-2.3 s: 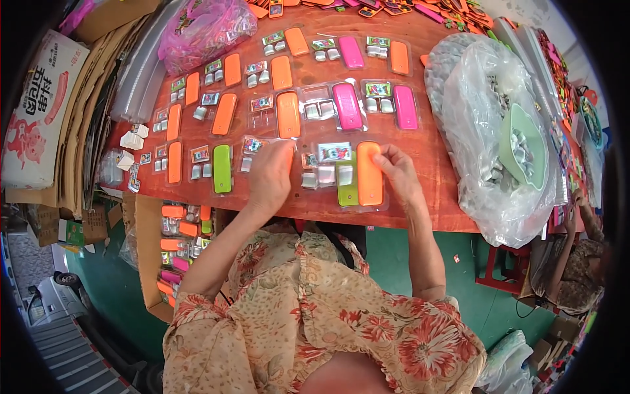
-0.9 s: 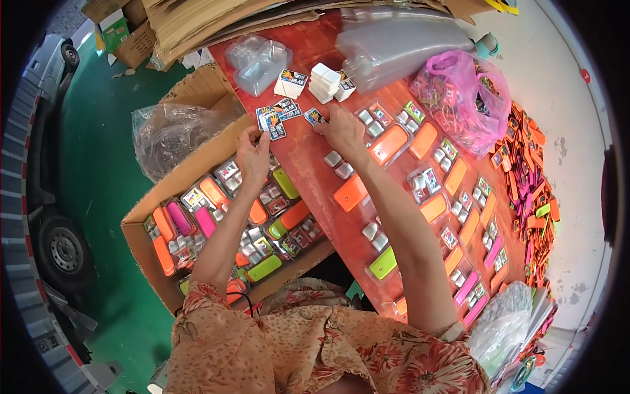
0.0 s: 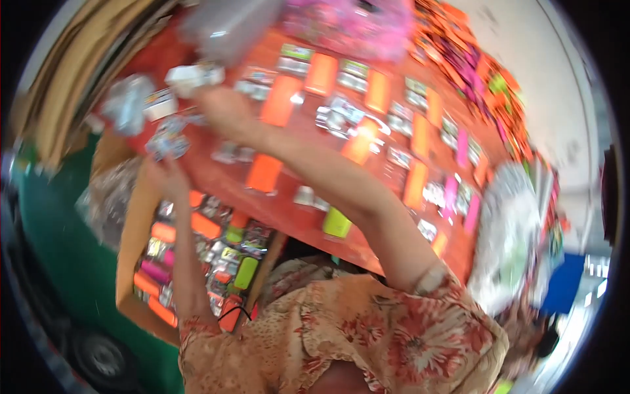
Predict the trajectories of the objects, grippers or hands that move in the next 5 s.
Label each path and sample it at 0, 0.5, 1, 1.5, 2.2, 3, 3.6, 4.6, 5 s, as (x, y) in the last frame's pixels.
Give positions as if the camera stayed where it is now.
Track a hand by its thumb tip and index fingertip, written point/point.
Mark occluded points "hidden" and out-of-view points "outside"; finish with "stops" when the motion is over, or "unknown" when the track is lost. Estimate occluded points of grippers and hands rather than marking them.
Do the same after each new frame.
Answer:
orange toy phone blister pack: (433, 237) (433, 237) (433, 237) (433, 237) (433, 237) (433, 237) (433, 237) (423, 247) (420, 251)
left hand: (174, 150)/(159, 148) (201, 143)/(191, 132) (235, 146)/(228, 133) (231, 171)/(227, 162) (231, 173)/(232, 163) (366, 214)/(372, 207) (396, 235)/(402, 220) (408, 237)/(418, 211) (404, 243)/(407, 221)
right hand: (213, 109)/(212, 105) (447, 180)/(446, 175) (437, 185)/(436, 180) (376, 9)/(373, 8) (374, 10)/(373, 2) (438, 175)/(436, 169) (449, 197)/(452, 191) (421, 255)/(432, 236) (416, 275)/(432, 259)

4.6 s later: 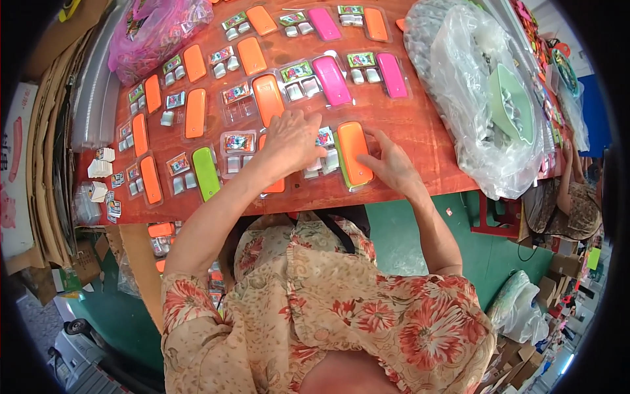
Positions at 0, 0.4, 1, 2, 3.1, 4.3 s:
orange toy phone blister pack: (341, 154) (342, 160) (354, 173) (206, 239) (223, 247) (209, 248)
green toy phone blister pack: (338, 161) (336, 161) (353, 179) (228, 228) (245, 248) hidden
orange toy phone blister pack: (253, 159) (253, 159) (253, 159) (253, 159) (269, 203) (249, 243)
left hand: (322, 154)/(315, 120) (323, 162)/(317, 138) (350, 181)/(346, 161) (231, 236)/(231, 210) (245, 250)/(243, 220) (215, 245)/(238, 224)
right hand: (362, 161)/(367, 132) (368, 187)/(384, 157) (390, 171)/(390, 156) (320, 128)/(336, 141) (282, 169)/(279, 166) (248, 210)/(244, 208)

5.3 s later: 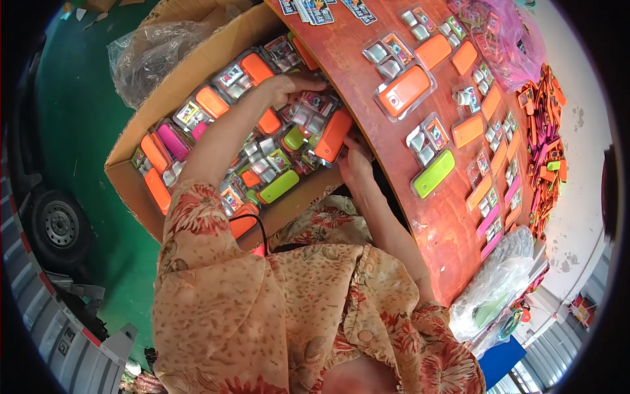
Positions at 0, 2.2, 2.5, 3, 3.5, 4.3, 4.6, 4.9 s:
green toy phone blister pack: (430, 158) (430, 158) (430, 158) (435, 180) (426, 116) (403, 124) (399, 127) (382, 128)
orange toy phone blister pack: (398, 77) (398, 77) (398, 77) (396, 97) (387, 98) (378, 117) hidden hidden
left hand: (327, 88)/(330, 86) (301, 81)/(302, 79) (327, 65)/(328, 50) (391, 82)/(394, 64) (408, 47)/(369, 33) (384, 90)/(369, 54) (382, 99)/(369, 75) (364, 99)/(345, 61)
right hand: (345, 134)/(349, 128) (444, 190)/(461, 183) (426, 170)/(445, 163) (441, 193)/(442, 182) (445, 127)/(442, 116) (410, 151)/(403, 143) (411, 145)/(403, 139) (401, 145)/(393, 141)

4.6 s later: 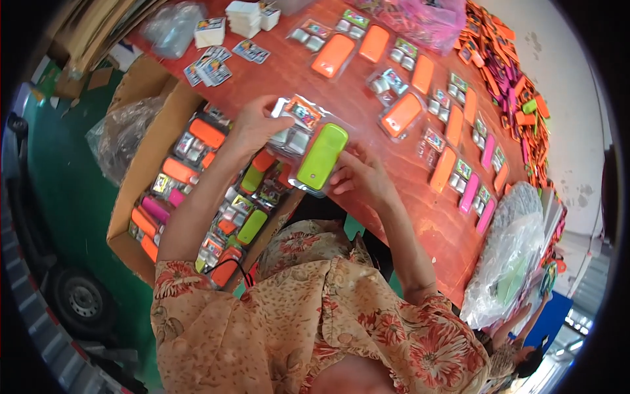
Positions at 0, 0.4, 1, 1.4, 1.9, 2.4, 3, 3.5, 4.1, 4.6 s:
green toy phone blister pack: (310, 144) (288, 154) (280, 149) (274, 140) (240, 113) (277, 91) (269, 106) (205, 170) (231, 130) hidden
orange toy phone blister pack: (323, 47) (323, 47) (323, 47) (323, 47) (324, 48) (308, 100) (301, 113) hidden hidden hidden
left hand: (297, 123)/(287, 104) (283, 129)/(260, 101) (295, 169)/(289, 156) (288, 164)/(283, 151) (296, 128)/(289, 117) (295, 112)/(290, 103) (290, 122)/(268, 107) (200, 181)/(193, 161) (230, 124)/(224, 113) (240, 116)/(240, 107)
right hand: (343, 153)/(338, 150) (332, 157)/(328, 156) (328, 158)/(326, 156) (352, 134)/(347, 138) (348, 58)/(344, 50) (352, 75)/(339, 70) (335, 97)/(333, 94) (240, 194)/(253, 156) (262, 197)/(269, 179) (274, 241)/(267, 231)

